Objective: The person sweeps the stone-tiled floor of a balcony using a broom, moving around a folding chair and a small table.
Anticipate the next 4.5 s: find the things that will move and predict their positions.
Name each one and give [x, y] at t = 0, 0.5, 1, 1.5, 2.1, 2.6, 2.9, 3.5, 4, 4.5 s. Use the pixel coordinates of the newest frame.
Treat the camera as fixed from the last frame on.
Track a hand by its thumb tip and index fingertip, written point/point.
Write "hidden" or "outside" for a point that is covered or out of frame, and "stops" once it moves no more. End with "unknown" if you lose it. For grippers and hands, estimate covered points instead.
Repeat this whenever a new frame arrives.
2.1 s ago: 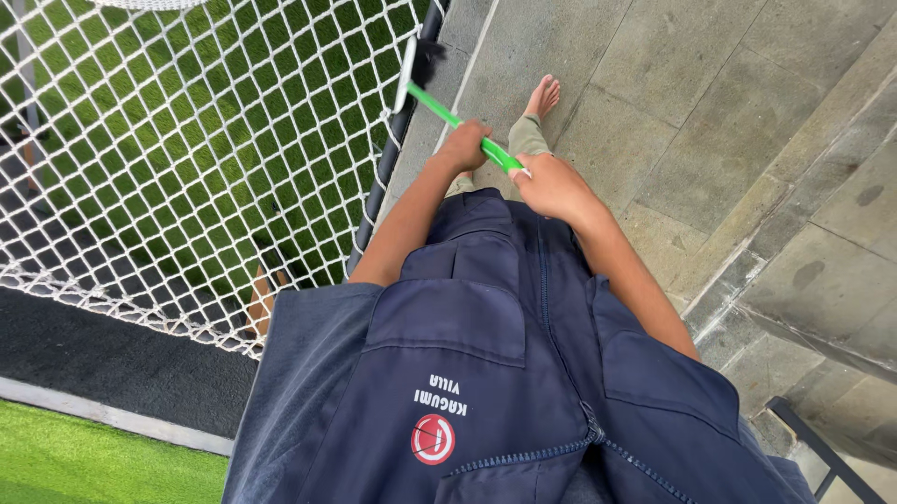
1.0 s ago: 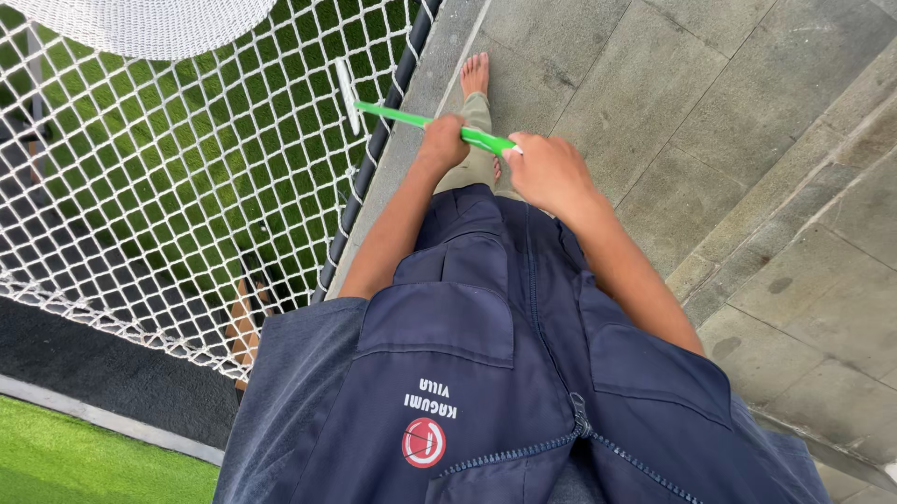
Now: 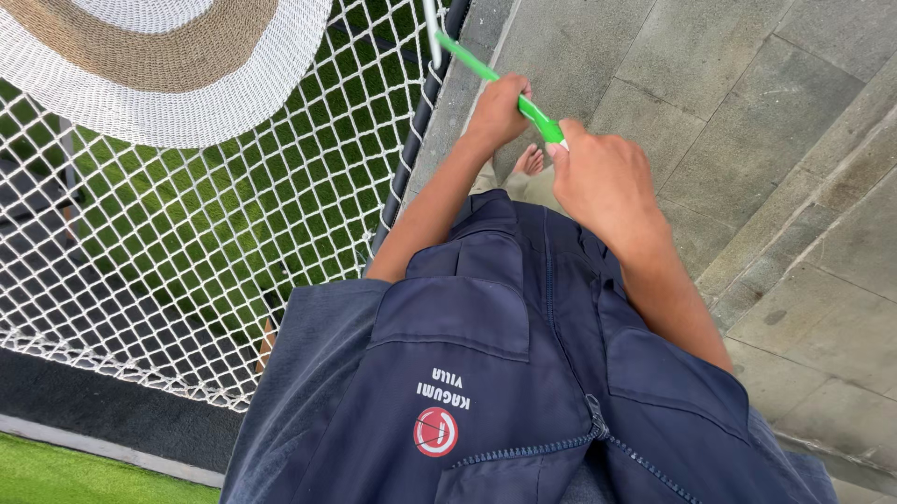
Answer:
green-handled broom: [486, 73] [473, 109] outside outside outside outside outside outside outside outside
left hand: [523, 109]/[521, 99] [527, 128]/[511, 123] outside outside outside outside outside outside outside outside
right hand: [559, 150]/[568, 144] [580, 91]/[578, 90] outside outside outside outside outside unknown

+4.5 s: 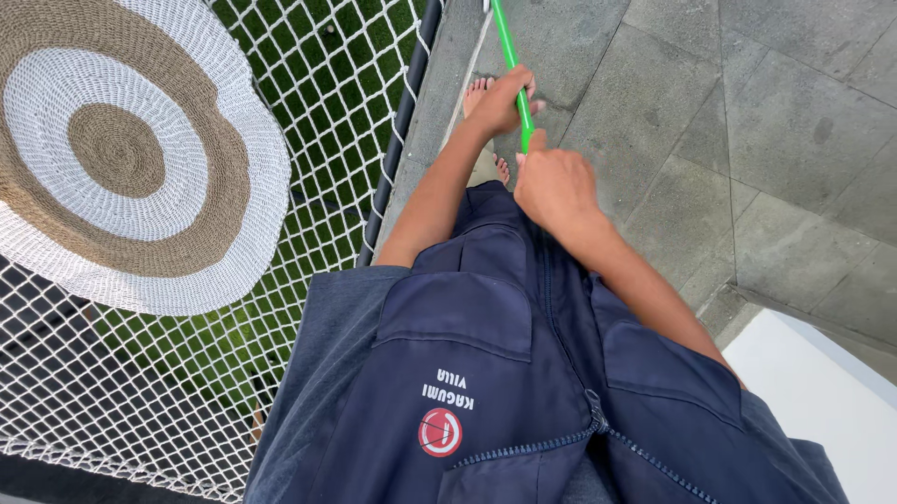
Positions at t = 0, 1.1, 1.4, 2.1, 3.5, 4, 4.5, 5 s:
green-handled broom: [510, 59] outside outside outside outside outside outside outside
left hand: [541, 108]/[524, 98] [507, 21]/[490, 18] outside outside outside outside outside outside
right hand: [521, 158]/[541, 145] outside/[520, 4] outside outside outside outside outside outside

